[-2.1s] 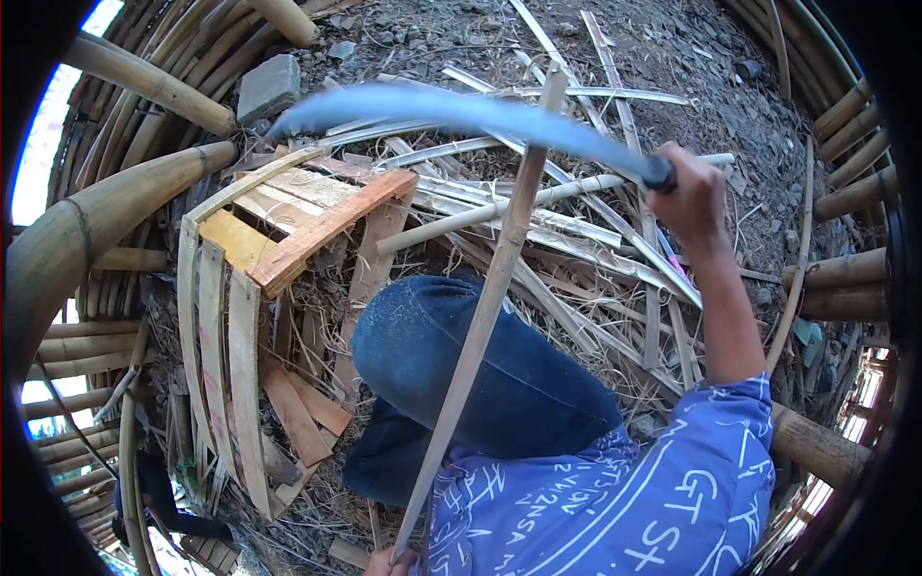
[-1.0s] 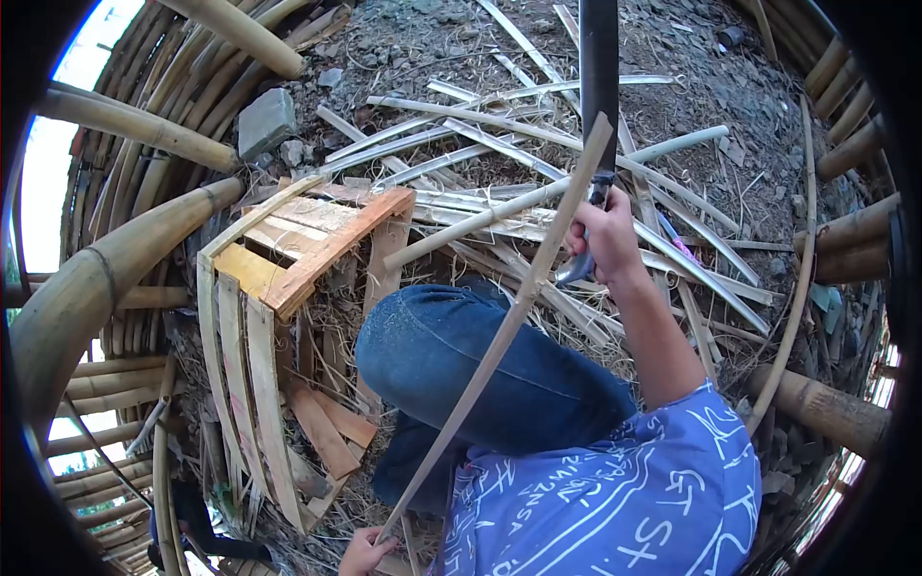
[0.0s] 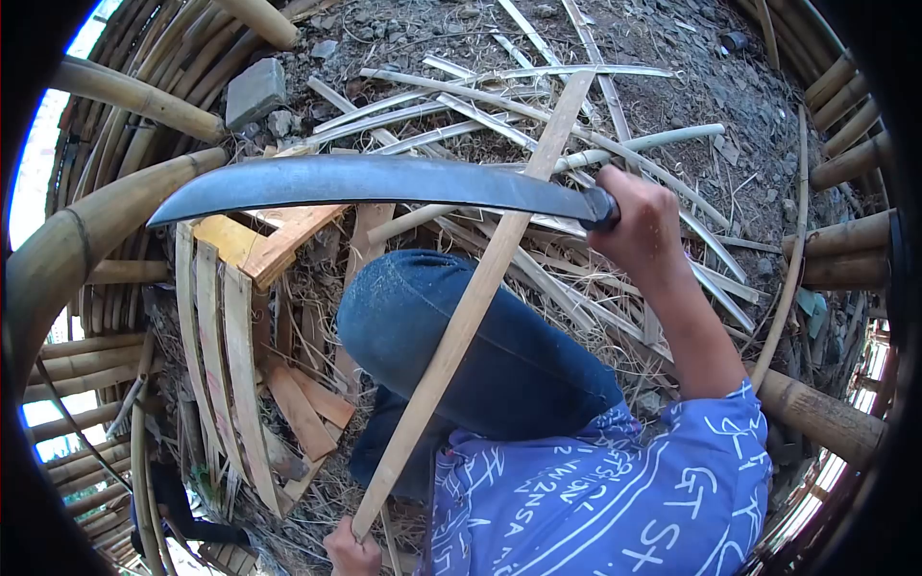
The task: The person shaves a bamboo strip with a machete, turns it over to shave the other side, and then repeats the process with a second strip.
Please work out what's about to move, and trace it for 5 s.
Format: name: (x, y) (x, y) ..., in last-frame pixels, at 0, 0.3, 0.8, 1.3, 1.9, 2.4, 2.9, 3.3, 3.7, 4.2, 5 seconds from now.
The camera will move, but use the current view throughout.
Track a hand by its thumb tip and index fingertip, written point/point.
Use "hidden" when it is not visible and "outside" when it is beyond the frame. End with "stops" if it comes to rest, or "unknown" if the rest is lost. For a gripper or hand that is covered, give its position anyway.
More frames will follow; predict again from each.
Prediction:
machete: (425, 181) (429, 148) (598, 93) (626, 61) (699, 77) (448, 89) (430, 121) (560, 51) (532, 94) (370, 174) (358, 179)
flat bamboo strip: (475, 302) (468, 293) (456, 307) (444, 292) (445, 288) (464, 294) (482, 299) (465, 304) (459, 302) (427, 288) (428, 277)
left hand: (362, 530)/(358, 518) (366, 535)/(364, 520) (382, 534)/(384, 539) (340, 521)/(361, 530) (348, 506)/(348, 525) (352, 511)/(346, 533) (360, 513)/(356, 527) (360, 521)/(359, 527) (358, 523)/(362, 531) (362, 522)/(374, 539) (402, 515)/(414, 535)
right hand: (599, 204)/(607, 189) (595, 146)/(605, 141) (595, 183)/(611, 193) (568, 137)/(551, 143) (597, 179)/(616, 193) (558, 206)/(559, 181) (564, 195)/(562, 182) (583, 137)/(584, 134) (576, 143)/(576, 142) (543, 249)/(540, 235) (515, 169)/(527, 155)

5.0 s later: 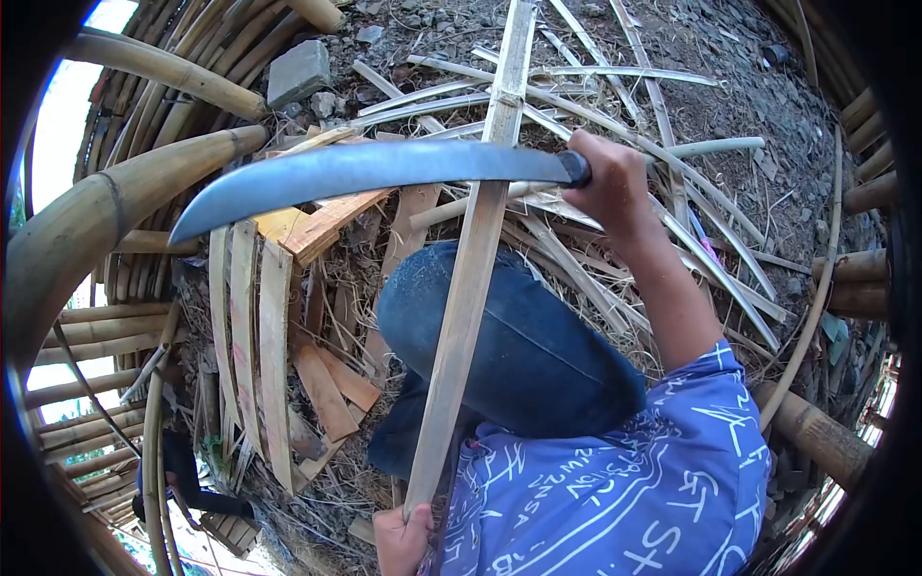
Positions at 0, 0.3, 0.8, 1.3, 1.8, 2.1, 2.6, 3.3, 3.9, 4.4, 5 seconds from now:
machete: (411, 163) (438, 115) (420, 95) (547, 77) (482, 77) (444, 114) (424, 172) (414, 125) (576, 48) (711, 99) (461, 150)
flat bamboo strip: (473, 266) (471, 262) (469, 250) (435, 258) (432, 265) (444, 279) (468, 270) (487, 289) (573, 378) (548, 352) (524, 310)
left hand: (423, 503)/(432, 524) (418, 506)/(431, 528) (407, 499)/(422, 524) (402, 506)/(412, 530) (393, 523)/(395, 539) (390, 533)/(377, 545) (368, 505)/(363, 512) (370, 520)/(357, 500) (372, 542)/(365, 515) (375, 538)/(372, 513) (401, 538)/(391, 525)
right hand: (568, 166)/(582, 153) (583, 144)/(589, 123) (569, 171)/(573, 160) (599, 130)/(602, 126) (599, 168)/(601, 158) (610, 188)/(614, 178) (605, 211)/(608, 190) (596, 193)/(606, 178) (641, 124)/(637, 125) (692, 215)/(695, 221) (631, 196)/(634, 185)

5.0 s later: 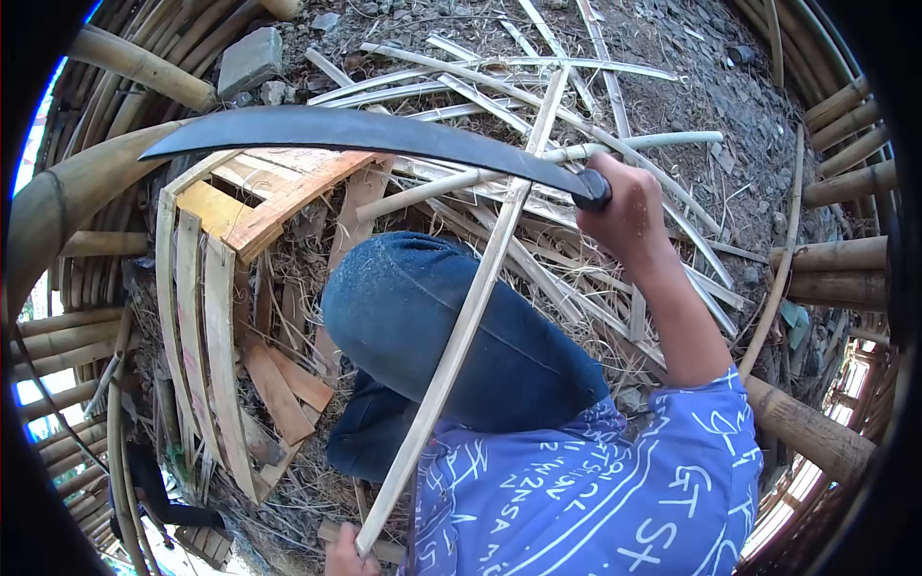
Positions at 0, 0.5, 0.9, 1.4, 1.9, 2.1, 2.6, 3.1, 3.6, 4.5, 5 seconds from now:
machete: (411, 137) (624, 59) (490, 101) (625, 70) (489, 106) (496, 90) (487, 68) (610, 118) (410, 89) (332, 191) (423, 6)
flat bamboo strip: (475, 302) (469, 287) (463, 296) (452, 294) (440, 303) (432, 317) (414, 320) (311, 301) (354, 257) (417, 265) (418, 240)
left hand: (370, 543)/(358, 530) (368, 536)/(353, 522) (365, 536)/(332, 517) (339, 538)/(312, 522) (323, 537)/(292, 533) (321, 539)/(278, 535) (312, 552)/(298, 557) (300, 558)/(259, 538) (326, 489)/(307, 483) (374, 416)/(358, 408) (376, 421)/(358, 411)
right hand: (589, 185)/(592, 174) (658, 163)/(659, 158) (643, 159)/(641, 144) (662, 180)/(664, 174) (627, 185)/(626, 176) (603, 178)/(600, 171) (572, 151)/(574, 145) (597, 182)/(602, 190) (514, 235)/(518, 226) (512, 193)/(522, 179) (528, 88)/(531, 83)

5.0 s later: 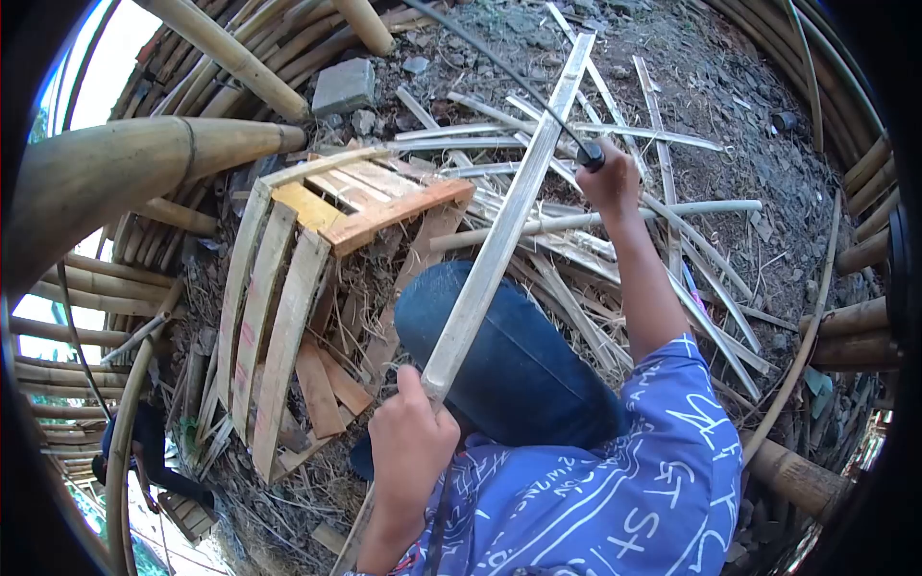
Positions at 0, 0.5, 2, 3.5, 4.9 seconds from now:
machete: (511, 75) (543, 57) (666, 111) (468, 153) (669, 157)
flat bamboo strip: (493, 259) (498, 248) (481, 182) (477, 294) (391, 336)
left hand: (429, 400)/(416, 388) (431, 407)/(417, 394) (403, 400)/(395, 390) (442, 364)/(422, 382) (374, 373)/(351, 381)
right hand: (588, 153)/(590, 149) (602, 132)/(605, 129) (626, 194)/(633, 197) (551, 277)/(554, 267) (624, 221)/(634, 222)

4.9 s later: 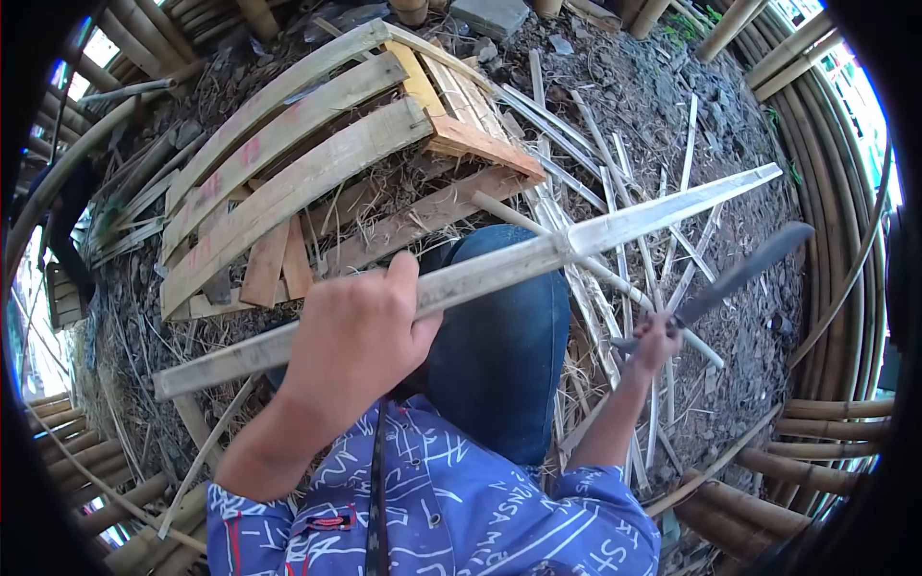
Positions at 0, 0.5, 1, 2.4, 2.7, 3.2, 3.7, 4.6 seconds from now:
machete: (720, 291) (832, 350) (767, 306) (779, 315) (779, 360) (605, 181) (542, 170) (748, 220)
flat bamboo strip: (483, 274) (610, 259) (675, 190) (774, 269) (635, 295) (607, 288) (582, 279) (565, 294)
left hand: (430, 297)/(399, 291) (636, 303)/(625, 267) (684, 255)/(714, 256) (609, 285)/(574, 286) (433, 356)/(403, 359) (428, 377)/(399, 379) (416, 379)/(388, 388) (369, 404)/(358, 409)
right hand: (655, 306)/(660, 312) (755, 355)/(759, 368) (710, 370)/(714, 377) (747, 304)/(745, 306) (695, 335)/(704, 346) (643, 327)/(657, 317) (623, 294)/(641, 285) (725, 278)/(725, 278)

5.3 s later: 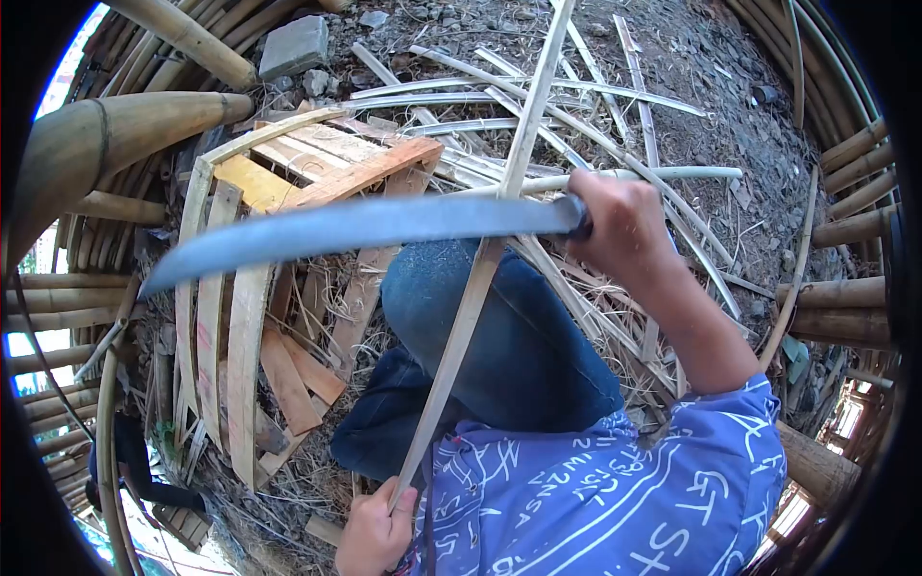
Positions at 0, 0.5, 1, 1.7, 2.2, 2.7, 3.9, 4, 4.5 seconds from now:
machete: (403, 220) (420, 120) (521, 27) (550, 19) (594, 62) (634, 109) (437, 136) (470, 110) (375, 227)
flat bamboo strip: (486, 266) (480, 257) (474, 252) (472, 250) (491, 283) (471, 246) (508, 258) (504, 268) (496, 291)
left hand: (410, 488)/(411, 479) (418, 496)/(423, 507) (408, 518)/(407, 541) (385, 540)/(387, 563) outside (319, 506)/(337, 522) (392, 444)/(378, 448) (388, 449)/(375, 450) (396, 445)/(382, 442)
right hand: (578, 207)/(585, 192) (578, 131)/(581, 118) (613, 78)/(617, 73) (625, 81)/(627, 80) (664, 106)/(675, 101) (598, 191)/(609, 197) (582, 236)/(590, 229) (588, 221)/(596, 215) (551, 284)/(559, 263)

